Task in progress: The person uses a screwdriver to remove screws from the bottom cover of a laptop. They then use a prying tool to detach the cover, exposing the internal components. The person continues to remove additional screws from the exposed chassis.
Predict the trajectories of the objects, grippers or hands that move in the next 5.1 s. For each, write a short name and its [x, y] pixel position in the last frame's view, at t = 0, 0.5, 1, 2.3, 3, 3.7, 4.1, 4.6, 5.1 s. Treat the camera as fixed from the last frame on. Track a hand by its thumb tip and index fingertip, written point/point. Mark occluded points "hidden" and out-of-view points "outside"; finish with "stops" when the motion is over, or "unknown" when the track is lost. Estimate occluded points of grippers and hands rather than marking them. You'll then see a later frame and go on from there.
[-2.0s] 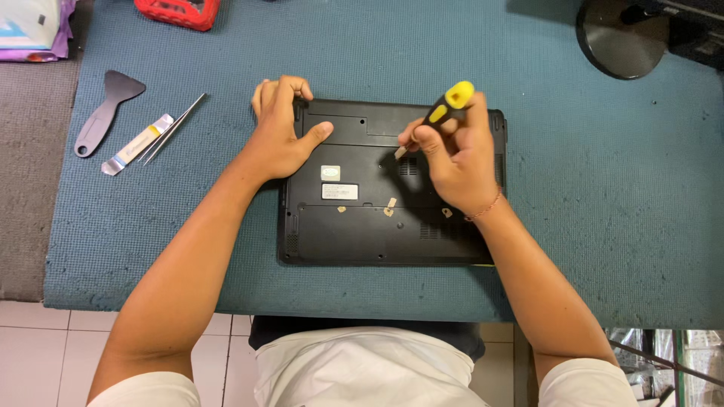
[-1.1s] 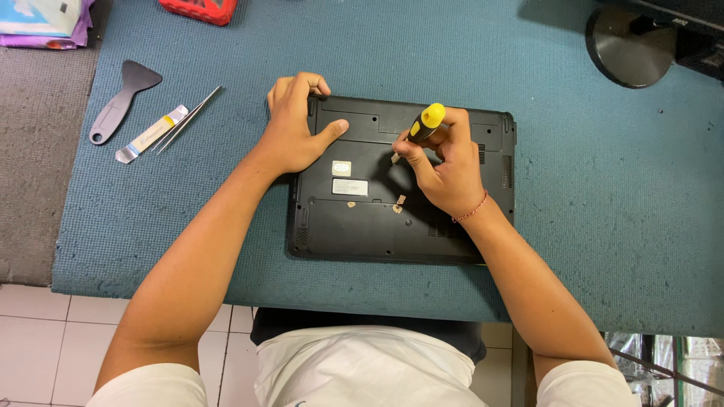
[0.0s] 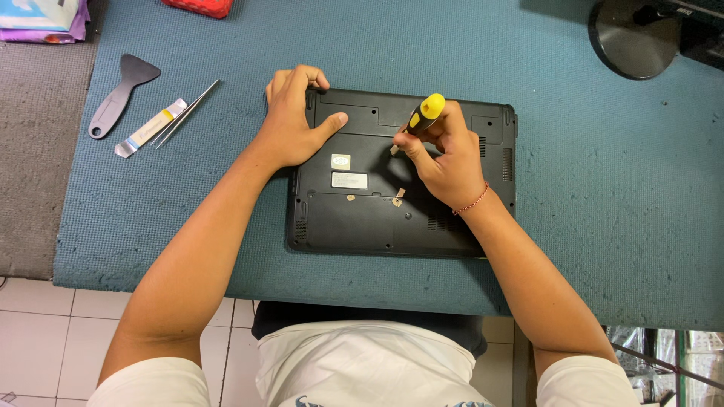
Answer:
yellow and black screwdriver: [420, 120] [417, 140] [417, 140] hidden [411, 128] [415, 123] stops
left hand: [343, 119]/[326, 91] [341, 118]/[326, 93] [374, 111]/[386, 77] [468, 114]/[412, 121] [414, 119]/[421, 120] [445, 111]/[405, 119] [420, 126]/[444, 98] [425, 108]/[408, 109] [455, 143]/[396, 112]
right hand: [397, 136]/[420, 122] [383, 153]/[418, 136] [386, 151]/[424, 147] [383, 167]/[405, 156] [404, 142]/[397, 128] [389, 155]/[411, 159] [406, 142]/[404, 119] [401, 153]/[405, 128] [397, 147]/[409, 131]

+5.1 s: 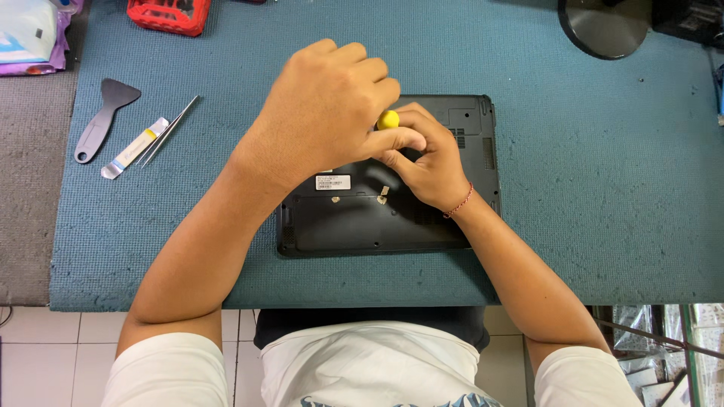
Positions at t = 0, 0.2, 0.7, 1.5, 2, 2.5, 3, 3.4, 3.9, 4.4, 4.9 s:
left hand: [425, 137]/[365, 112] [399, 115]/[380, 96] [394, 122]/[364, 120] [387, 118]/[382, 119] [423, 130]/[355, 125] [373, 124]/[375, 118] [420, 128]/[349, 126] [376, 126]/[391, 116] [426, 126]/[364, 124] [397, 118]/[390, 118] [437, 155]/[366, 103]
right hand: [372, 146]/[382, 129] [380, 142]/[387, 107] [388, 135]/[378, 110] [386, 138]/[380, 119] [364, 157]/[373, 143] [382, 141]/[383, 115] [365, 155]/[377, 144] [383, 143]/[379, 118] [360, 155]/[367, 160] [388, 140]/[380, 110] [374, 147]/[373, 131]

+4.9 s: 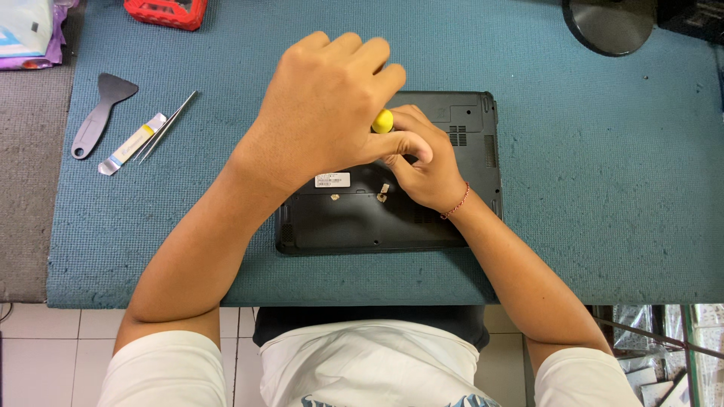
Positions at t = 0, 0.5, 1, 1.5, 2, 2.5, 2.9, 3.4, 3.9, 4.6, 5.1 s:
yellow and black screwdriver: [382, 123] [387, 116] [412, 106] [472, 87] [469, 86] [435, 139] [412, 157] [391, 187] [406, 187] [403, 185] [403, 181]
left hand: [439, 152]/[367, 99] [406, 101]/[369, 116] [387, 105]/[369, 94] [374, 123]/[373, 128] [402, 122]/[396, 109] [336, 137]/[334, 127] [353, 130]/[346, 126] [380, 149]/[402, 118] [428, 212]/[415, 197] [403, 194]/[442, 189] [446, 193]/[398, 180]
right hand: [375, 144]/[374, 127] [374, 148]/[379, 145] [402, 127]/[408, 88] [462, 100]/[479, 62] [459, 99]/[478, 70] [424, 157]/[446, 108] [396, 176]/[413, 138] [383, 201]/[392, 185] [389, 195]/[381, 189] [398, 190]/[387, 180] [386, 211]/[402, 175]

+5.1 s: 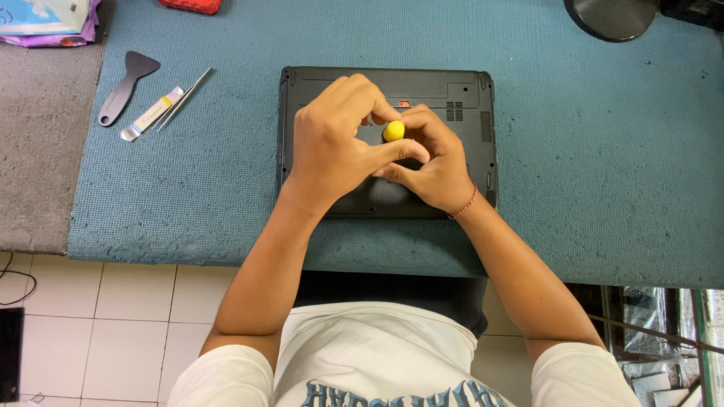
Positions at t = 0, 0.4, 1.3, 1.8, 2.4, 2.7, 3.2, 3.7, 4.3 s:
left hand: [431, 140]/[385, 126] [380, 128]/[413, 120] [387, 129]/[408, 105] [417, 155]/[414, 96] [424, 146]/[399, 135] [398, 142]/[403, 107] [421, 151]/[391, 134] [388, 133]/[394, 99] [382, 126]/[386, 97]
right hand: [378, 167]/[394, 133] [398, 149]/[391, 117] [392, 157]/[383, 116] [384, 158]/[386, 137] [380, 161]/[387, 147] [391, 154]/[385, 141] [379, 159]/[379, 145] [387, 151]/[382, 126] [382, 157]/[379, 107]

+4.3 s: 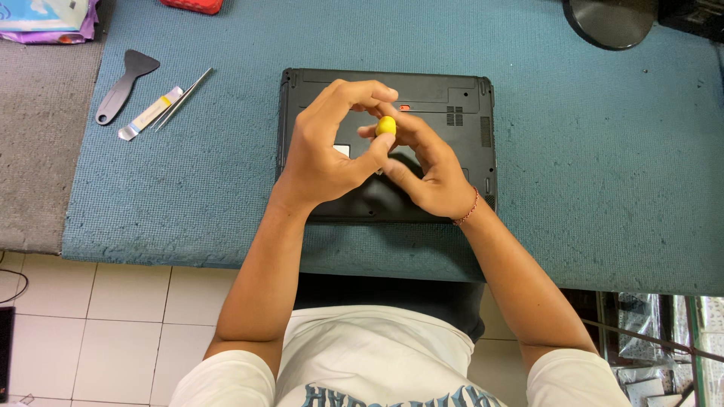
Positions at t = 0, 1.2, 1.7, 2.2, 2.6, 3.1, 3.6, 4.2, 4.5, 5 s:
yellow and black screwdriver: [386, 129] [452, 102] [440, 114] [442, 119] [442, 120] [450, 97] [463, 61] [450, 86] [453, 84] [437, 97]
tiny black screw: hidden [380, 129] [368, 138] [367, 135] hidden hidden hidden hidden hidden hidden
left hand: [385, 129]/[390, 100] [364, 133]/[365, 135] [383, 136]/[382, 121] [380, 134]/[382, 127] [377, 129]/[378, 128] [373, 98]/[373, 105] [308, 16]/[305, 16] [272, 48]/[270, 27] [273, 49]/[270, 23] [390, 103]/[395, 94]
right hand: [383, 160]/[381, 110] [443, 115]/[465, 78] [428, 128]/[450, 94] [429, 131]/[454, 108] [428, 133]/[455, 115] [435, 109]/[462, 91] [450, 69]/[478, 53] [443, 95]/[464, 77] [445, 92]/[467, 74] [423, 109]/[449, 99]

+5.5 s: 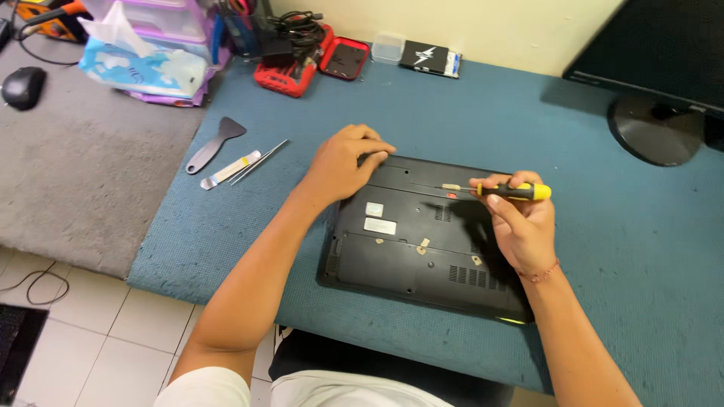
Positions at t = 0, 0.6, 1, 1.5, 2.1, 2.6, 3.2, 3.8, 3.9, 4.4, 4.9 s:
yellow and black screwdriver: [500, 191] [498, 189] [489, 194] [495, 270] [466, 292] [490, 279] [487, 274] stops
left hand: [383, 154]/[388, 154] [314, 146]/[324, 144] [350, 149]/[355, 143] [413, 317]/[420, 258] [420, 303]/[415, 255] [432, 312]/[403, 248] [458, 282]/[405, 246] [456, 291]/[401, 249] [456, 300]/[405, 249] [456, 290]/[404, 250] [454, 282]/[403, 252]
right hand: [491, 199]/[511, 187] [489, 199]/[510, 186] [470, 196]/[493, 190] [463, 291]/[476, 275] [439, 304]/[458, 296] [445, 305]/[476, 290] stops

